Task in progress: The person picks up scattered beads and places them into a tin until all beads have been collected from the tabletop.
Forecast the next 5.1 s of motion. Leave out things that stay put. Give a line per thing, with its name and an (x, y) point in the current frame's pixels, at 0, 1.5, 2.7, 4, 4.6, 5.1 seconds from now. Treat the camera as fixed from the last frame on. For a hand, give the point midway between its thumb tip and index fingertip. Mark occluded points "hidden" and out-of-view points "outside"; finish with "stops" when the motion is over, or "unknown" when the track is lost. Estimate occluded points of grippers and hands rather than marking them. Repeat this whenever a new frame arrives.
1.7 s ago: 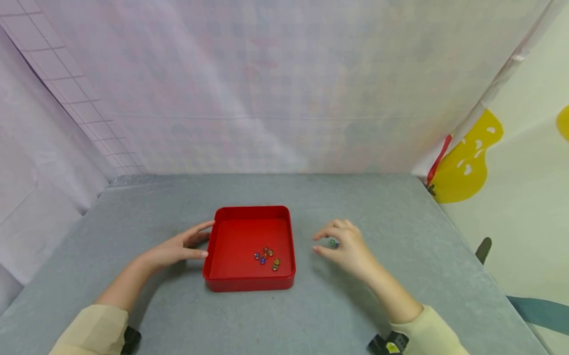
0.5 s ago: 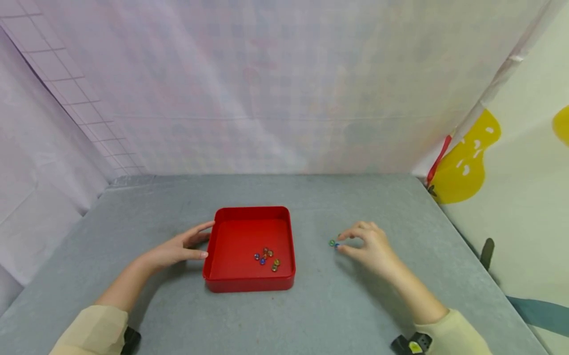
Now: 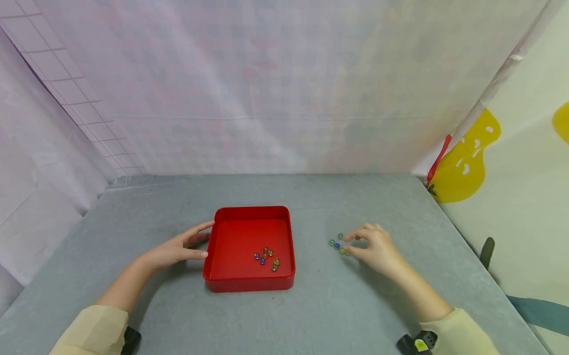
yellow-green glass bead: hidden (349, 254) (345, 248) (331, 238) (319, 236) (306, 235)
right hand: (350, 243) (355, 251) (353, 248) (337, 238) (324, 235) (313, 235)

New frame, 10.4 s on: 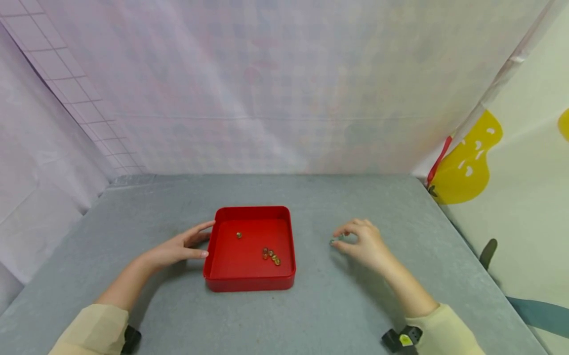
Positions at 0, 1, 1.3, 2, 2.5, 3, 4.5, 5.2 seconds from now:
yellow-green glass bead: (342, 251) (342, 251) (342, 251) (343, 250) (343, 249) (342, 247) (325, 245) (315, 243)
right hand: (340, 239) (348, 243) (348, 246) (348, 249) (348, 247) (349, 246) (333, 243) (322, 242)

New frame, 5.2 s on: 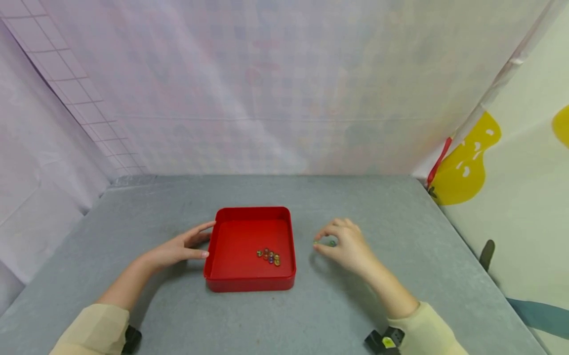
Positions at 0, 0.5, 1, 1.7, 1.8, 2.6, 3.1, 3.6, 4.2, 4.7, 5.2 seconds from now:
yellow-green glass bead: (316, 244) (307, 243) (296, 246) (282, 248) (278, 249) (260, 254) (260, 260) stops
right hand: (322, 242) (314, 243) (303, 245) (288, 248) (285, 248) (268, 255) (268, 255) (273, 254) (283, 251) (292, 249) (302, 246)

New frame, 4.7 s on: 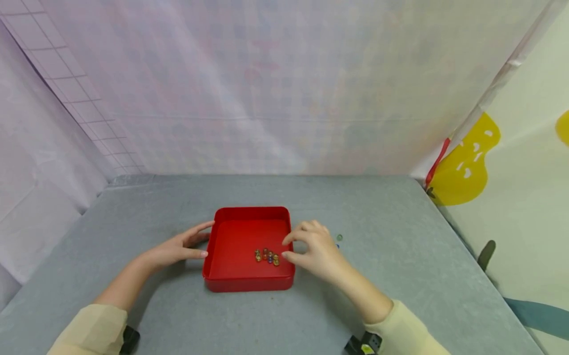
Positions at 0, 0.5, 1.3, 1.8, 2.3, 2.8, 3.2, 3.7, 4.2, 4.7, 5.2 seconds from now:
right hand: (291, 248) (301, 246) (317, 241) (328, 239) (336, 236) (342, 237) (344, 238) (343, 243) (342, 246) stops

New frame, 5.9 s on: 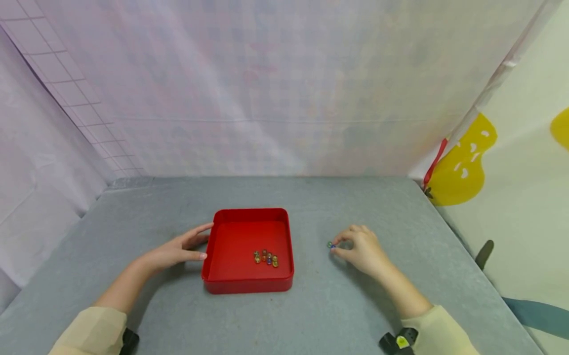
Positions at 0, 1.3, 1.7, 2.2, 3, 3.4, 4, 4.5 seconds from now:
blue glass bead: (333, 247) (316, 243) (306, 245) (293, 247) (274, 254) (269, 257) (265, 268) (265, 268)
right hand: (339, 246) (322, 242) (312, 245) (300, 247) (281, 255) (276, 258) (275, 256) (282, 252)

